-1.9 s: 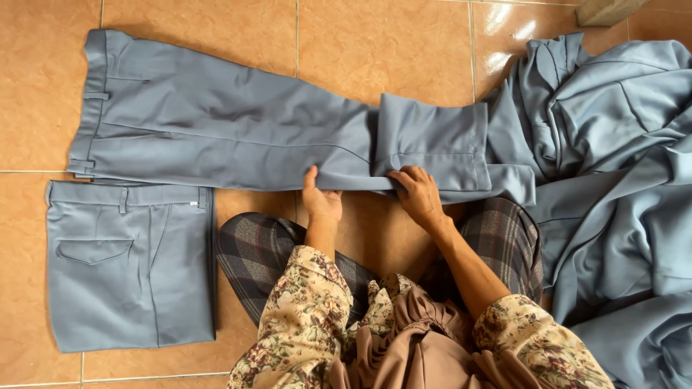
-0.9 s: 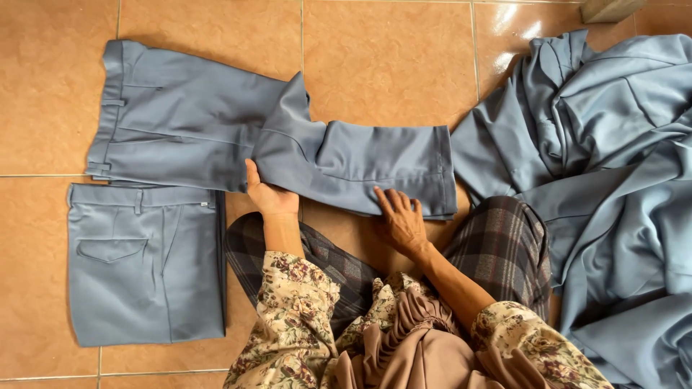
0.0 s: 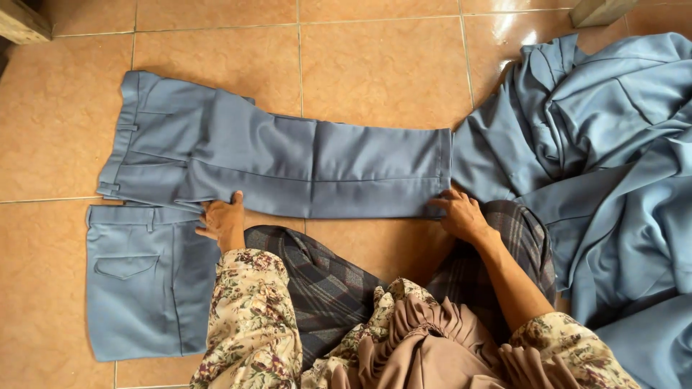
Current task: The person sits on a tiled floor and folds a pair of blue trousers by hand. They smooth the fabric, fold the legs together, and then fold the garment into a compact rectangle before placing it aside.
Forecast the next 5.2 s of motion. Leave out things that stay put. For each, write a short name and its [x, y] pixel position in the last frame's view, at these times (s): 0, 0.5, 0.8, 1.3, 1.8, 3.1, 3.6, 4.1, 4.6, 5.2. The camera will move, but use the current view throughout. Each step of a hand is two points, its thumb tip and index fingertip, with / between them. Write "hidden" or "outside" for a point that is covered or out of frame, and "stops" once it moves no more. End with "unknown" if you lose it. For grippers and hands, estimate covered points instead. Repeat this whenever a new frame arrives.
blue trousers: [265, 160] [280, 161] [282, 161] [283, 162] [307, 162] [319, 156] [312, 157] [372, 162] [381, 165] [379, 164]
left hand: [237, 194]/[211, 205] [339, 197]/[325, 169] [346, 203]/[329, 174] [343, 198]/[325, 173] [359, 188]/[342, 169] [321, 181]/[307, 172] [310, 197]/[301, 171] [365, 204]/[369, 180] [441, 237]/[431, 243] [323, 191]/[302, 183]
right hand: [446, 218]/[431, 203] [449, 179]/[456, 169] [445, 181]/[453, 178] [439, 188]/[459, 177] [482, 179]/[490, 165] [446, 185]/[450, 173] [429, 190]/[447, 174] [489, 173]/[497, 139] [374, 160]/[387, 123] [385, 209]/[399, 178]

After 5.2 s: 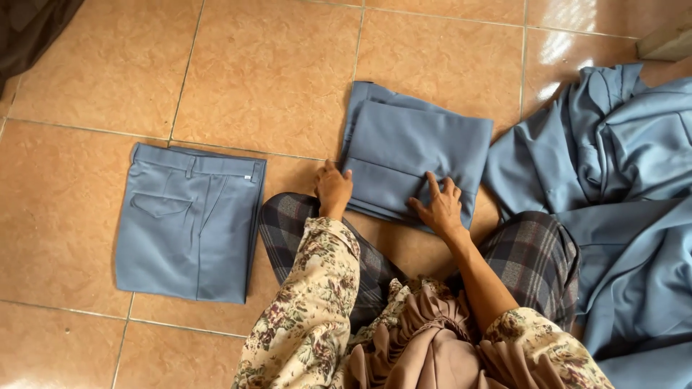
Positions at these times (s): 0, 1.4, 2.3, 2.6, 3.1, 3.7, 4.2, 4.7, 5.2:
blue trousers: [413, 157] [419, 149] [416, 147] [420, 147] [415, 146] [418, 148] [414, 150] [371, 164] [166, 218]
left hand: [353, 173]/[334, 162] [410, 195]/[410, 205] [331, 174]/[332, 169] [343, 182]/[340, 176] [338, 177]/[337, 177] [383, 201]/[377, 200] [411, 198]/[392, 198] [336, 188]/[323, 175] [172, 287]/[143, 280]
right hand: [411, 202]/[430, 175] [448, 198]/[469, 186] [451, 220]/[454, 219] [465, 213]/[467, 215] [460, 215]/[460, 217] [454, 218]/[464, 212] [450, 187]/[444, 192] [449, 130]/[462, 139] [229, 153]/[241, 129]

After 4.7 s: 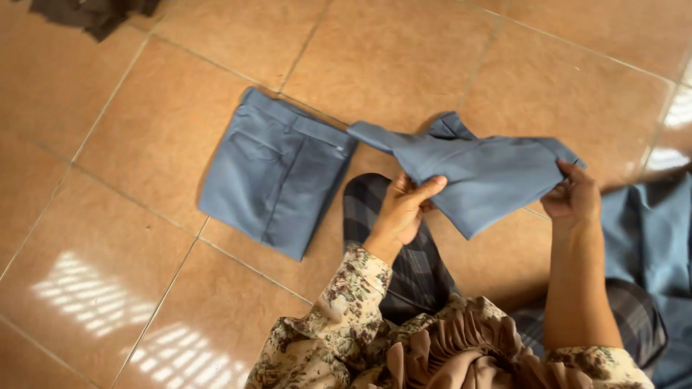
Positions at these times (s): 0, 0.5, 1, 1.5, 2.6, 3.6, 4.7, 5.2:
blue trousers: [470, 171] [262, 158] [273, 176] [278, 170] stops
left hand: [441, 182]/[429, 166] [254, 220]/[229, 206] [261, 230]/[236, 229] [262, 227]/[228, 219] [450, 153]/[434, 128] outside outside outside
right hand: [558, 164]/[569, 177] [337, 118]/[351, 99] [343, 159]/[359, 136] [339, 156]/[341, 128] [475, 169]/[496, 143] outside outside outside

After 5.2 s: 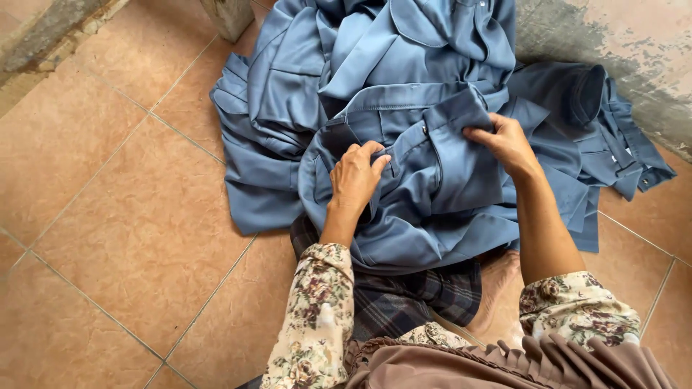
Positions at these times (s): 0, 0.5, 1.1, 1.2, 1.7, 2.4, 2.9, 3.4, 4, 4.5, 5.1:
blue trousers: [427, 178] [379, 187] [377, 225] [374, 230] [377, 221] [330, 223] [269, 234] [244, 273] [236, 257] [140, 343] [155, 332]
left hand: [387, 159]/[379, 150] [199, 213]/[206, 204] [244, 301]/[227, 298] [231, 306]/[212, 301] [241, 284]/[258, 275] [113, 278]/[135, 264] outside [143, 352]/[180, 335] [121, 375]/[150, 361] outside [199, 353]/[190, 337]
right hand: [461, 130]/[468, 119] [304, 151]/[313, 144] [258, 278]/[267, 270] [254, 302]/[250, 289] [281, 303]/[257, 300] [281, 305]/[277, 278] [215, 315]/[209, 307] [173, 378]/[177, 374] [224, 319]/[218, 314] [192, 380]/[176, 371] [273, 267]/[249, 269]

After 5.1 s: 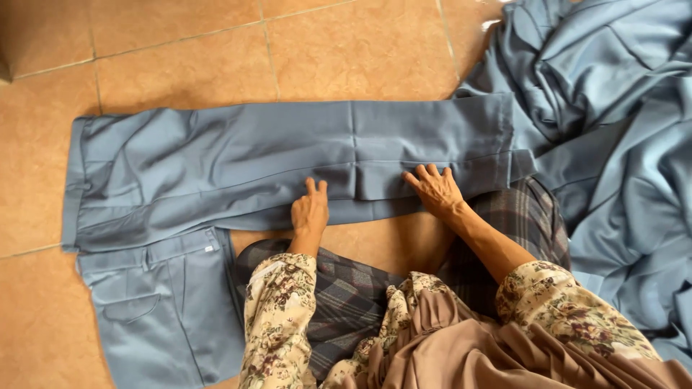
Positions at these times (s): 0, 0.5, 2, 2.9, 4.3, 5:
blue trousers: [303, 162] [313, 163] [310, 153] [336, 153] [315, 161] [291, 161]
left hand: [318, 205]/[322, 187] [300, 180]/[299, 171] [310, 189]/[306, 175] [376, 203]/[378, 184] [445, 204]/[435, 207] [298, 201]/[270, 198]
right hand: [426, 192]/[407, 177] [501, 97]/[481, 82] [528, 114]/[522, 104] [573, 136]/[565, 130] [373, 134]/[385, 87] [427, 175]/[436, 163]

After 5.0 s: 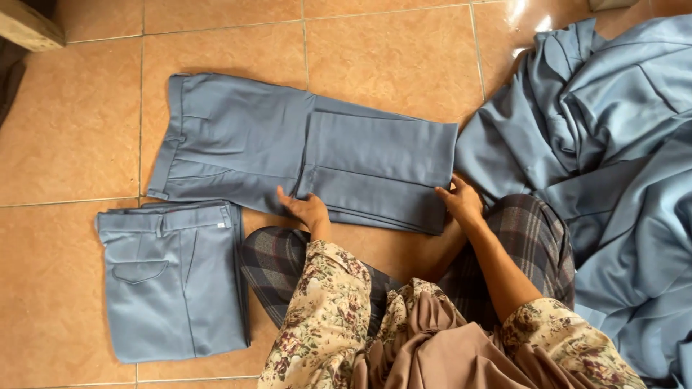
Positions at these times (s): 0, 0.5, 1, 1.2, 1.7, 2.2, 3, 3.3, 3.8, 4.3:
blue trousers: [308, 155] [374, 148] [375, 157] [374, 159] [376, 153] [370, 155] [352, 151] [365, 156] [367, 151] [375, 199]
left hand: [309, 195]/[283, 187] [380, 213]/[377, 183] [430, 220]/[420, 227] [430, 242]/[423, 243] [304, 175]/[297, 173] [314, 190]/[289, 186] [387, 153]/[375, 125] [391, 219]/[398, 244] [370, 203]/[355, 205] [344, 228]/[326, 214]
right hand: [438, 187]/[449, 177] [502, 147]/[500, 126] [360, 159]/[366, 134] [401, 185]/[408, 161] [393, 208]/[401, 179] [387, 233]/[400, 188] [391, 210]/[388, 204] [399, 204]/[398, 205] [410, 202]/[413, 198] [427, 150]/[426, 153]

